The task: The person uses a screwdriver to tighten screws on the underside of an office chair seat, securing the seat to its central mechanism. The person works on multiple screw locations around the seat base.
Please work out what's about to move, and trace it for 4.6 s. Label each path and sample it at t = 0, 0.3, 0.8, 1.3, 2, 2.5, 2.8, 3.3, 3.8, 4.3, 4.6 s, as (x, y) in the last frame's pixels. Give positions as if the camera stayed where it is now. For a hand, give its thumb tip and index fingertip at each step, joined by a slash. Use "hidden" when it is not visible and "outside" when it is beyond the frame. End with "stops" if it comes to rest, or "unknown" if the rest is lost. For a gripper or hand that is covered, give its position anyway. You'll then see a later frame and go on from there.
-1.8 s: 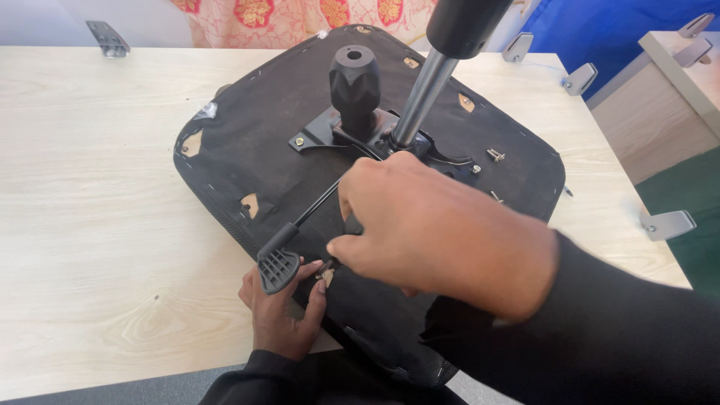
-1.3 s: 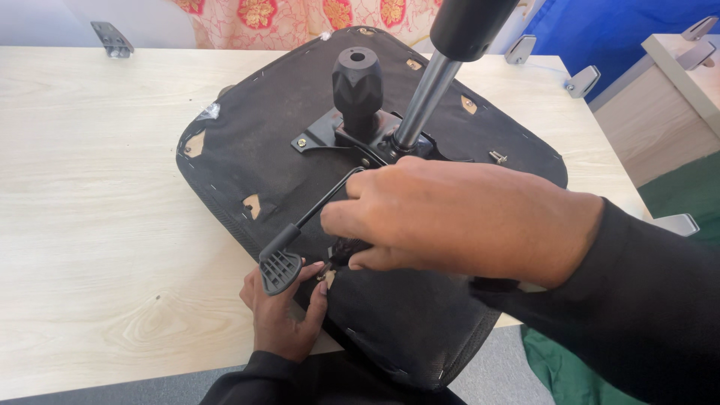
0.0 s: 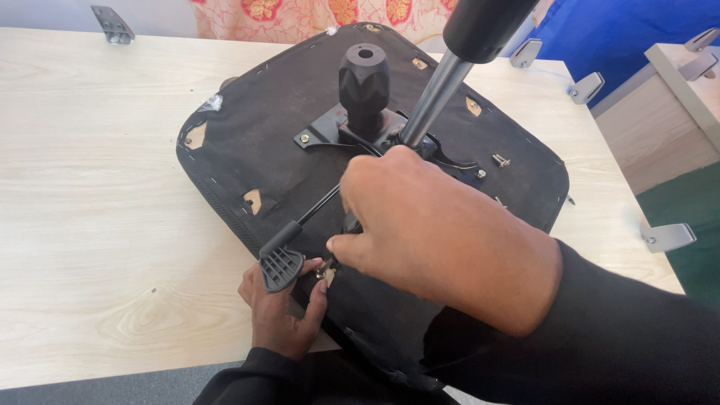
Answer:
black-handled screwdriver: (344, 239) (349, 248) (335, 260) (345, 246) (348, 255) (341, 264) (355, 261) (331, 268) (354, 261) (427, 287) (449, 297)
small metal screw: (319, 275) (321, 276) (321, 271) (323, 272) (323, 271) (327, 272) (324, 274) (321, 273) (326, 273) (337, 272) (337, 272)
left hand: (324, 288)/(317, 265) (325, 286)/(317, 264) (323, 286)/(316, 264) (323, 289)/(317, 266) (323, 287)/(316, 265) (324, 288)/(317, 266) (322, 288)/(316, 266) (321, 289)/(316, 266) (322, 289)/(316, 266) (294, 301)/(301, 284) (209, 262)/(200, 250)
right hand: (355, 249)/(390, 235) (357, 272)/(334, 223) (359, 276)/(360, 251) (364, 240)/(369, 220) (373, 266)/(375, 245) (359, 266)/(371, 255) (370, 290)/(361, 263) (369, 271)/(350, 257) (381, 255)/(372, 243) (450, 308)/(434, 256) (450, 339)/(447, 289)

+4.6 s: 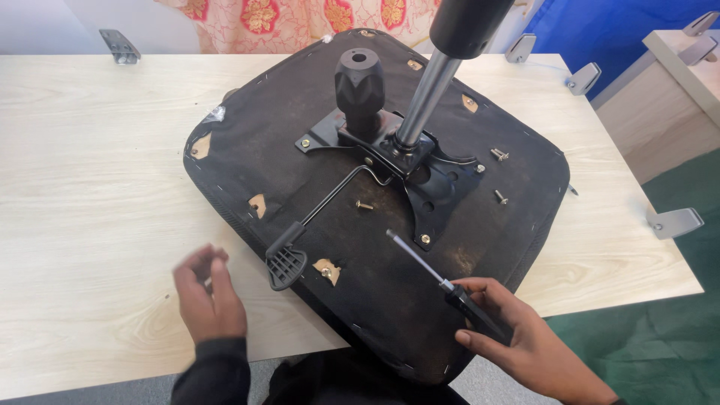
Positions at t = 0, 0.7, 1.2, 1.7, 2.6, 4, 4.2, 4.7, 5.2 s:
black office chair seat with mechanism: (375, 185) (371, 180) (375, 177) (373, 172) (366, 175) (365, 169) (370, 170) (361, 165) (349, 174)
black-handled screwdriver: (453, 294) (420, 314) (420, 331) (455, 312) (414, 168) (534, 288) (535, 295) (537, 253) (525, 208)
left hand: (217, 265)/(209, 253) (199, 132)/(182, 148) (197, 137)/(182, 148) (186, 160)/(173, 174) (186, 163)/(177, 175) (199, 168)/(194, 195) (214, 173)/(196, 198) (196, 206)/(192, 234) (184, 267)/(182, 295)
right hand: (454, 335)/(451, 286) (406, 395)/(432, 314) (407, 388)/(425, 322) (446, 370)/(460, 302) (366, 205)/(378, 161) (509, 299)/(545, 293) (505, 306)/(543, 308) (508, 268)/(539, 263) (506, 229)/(528, 221)

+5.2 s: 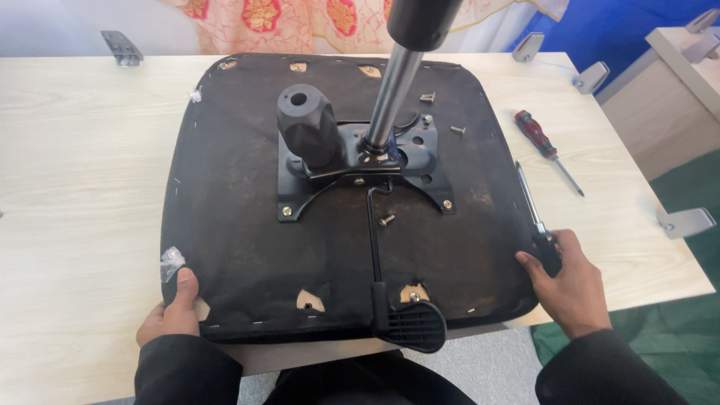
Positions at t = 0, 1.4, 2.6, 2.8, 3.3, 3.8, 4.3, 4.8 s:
black office chair seat with mechanism: (352, 189) (381, 215) stops
black-handled screwdriver: (541, 233) (514, 171) (316, 257) (328, 252) (386, 236) (381, 262) (392, 271) (420, 308)
small metal screw: (458, 129) (504, 221) (325, 343) (339, 334) (340, 339) (341, 332) stops
left hand: (188, 271)/(187, 298) (321, 295)/(323, 284) (335, 313)/(326, 295) (327, 313)/(325, 298) (329, 324)/(326, 308) (326, 324)/(324, 313) stops
right hand: (519, 254)/(544, 246) (485, 201)/(489, 195) (323, 316)/(337, 296) (325, 306)/(348, 291) (375, 285)/(397, 277) (385, 313)/(389, 292) (410, 328)/(396, 293) (436, 335)/(429, 291)

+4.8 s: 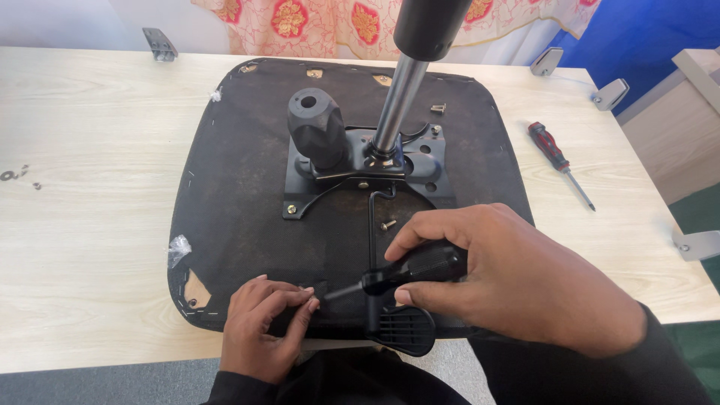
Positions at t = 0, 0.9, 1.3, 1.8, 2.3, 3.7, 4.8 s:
black-handled screwdriver: (388, 278) (360, 279) (362, 271) (362, 267) (357, 268) (282, 262) (280, 274)
left hand: (313, 303)/(308, 298) (310, 305)/(313, 294) (305, 305)/(310, 298) (302, 304)/(309, 297) (305, 311)/(311, 295) (295, 314)/(292, 297) (305, 316)/(297, 295)
right hand: (401, 301)/(399, 263) (348, 304)/(353, 265) (353, 292)/(362, 256) (350, 283)/(364, 249) (336, 288)/(347, 251) (273, 295)/(254, 247) (306, 292)/(228, 256)

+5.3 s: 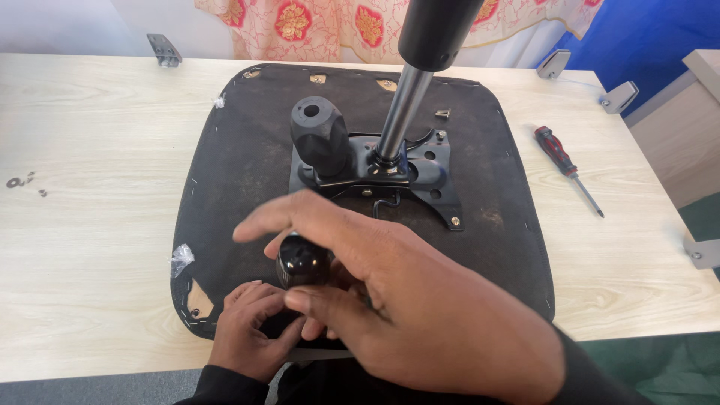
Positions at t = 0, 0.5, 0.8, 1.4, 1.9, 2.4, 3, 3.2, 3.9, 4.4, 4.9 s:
black-handled screwdriver: (303, 264) (306, 265) (306, 276) (301, 277) (287, 299) (303, 286) (300, 287) (302, 293) (300, 289) (290, 295) (298, 299)
left hand: (306, 320)/(298, 309) (308, 323)/(296, 310) (305, 323)/(293, 297) (302, 326)/(296, 302) (307, 321)/(299, 309) (303, 327)/(296, 303) (304, 327)/(298, 297) (298, 321)/(299, 294) (309, 328)/(296, 305) (302, 318)/(302, 290) (305, 328)/(298, 302)
right hand: (297, 298)/(256, 243) (301, 282)/(269, 229) (262, 309)/(292, 254) (285, 304)/(253, 261) (251, 339)/(267, 278) (285, 323)/(252, 282) (286, 318)/(246, 277) (270, 343)/(251, 284) (308, 307)/(244, 298) (276, 336)/(234, 297) (274, 348)/(263, 300)

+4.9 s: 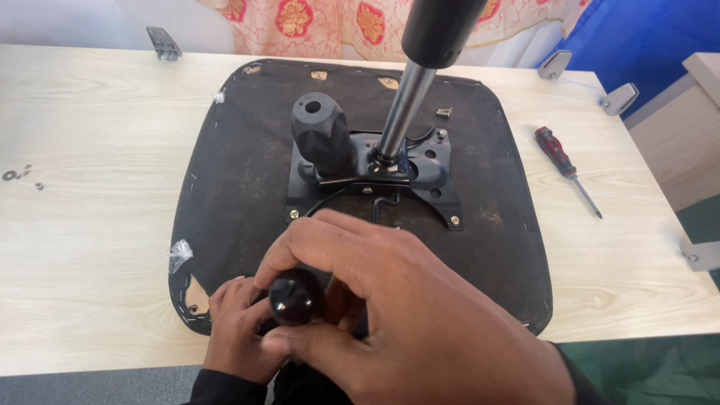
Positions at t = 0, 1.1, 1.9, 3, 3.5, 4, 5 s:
black-handled screwdriver: (295, 298) (302, 287) (290, 307) (308, 291) (306, 288) (314, 273) (305, 285)
small metal screw: hidden hidden hidden (293, 315) (291, 335) hidden hidden
left hand: (301, 327)/(294, 300) (301, 326)/(290, 309) (307, 327)/(294, 297) (303, 324)/(289, 304) (303, 323)/(291, 304) (305, 320)/(287, 279) (302, 322)/(291, 287)
right hand: (270, 348)/(259, 299) (286, 334)/(261, 275) (286, 346)/(250, 303) (321, 297)/(257, 275) (294, 291)/(245, 262) (306, 304)/(297, 257) (317, 325)/(299, 282)

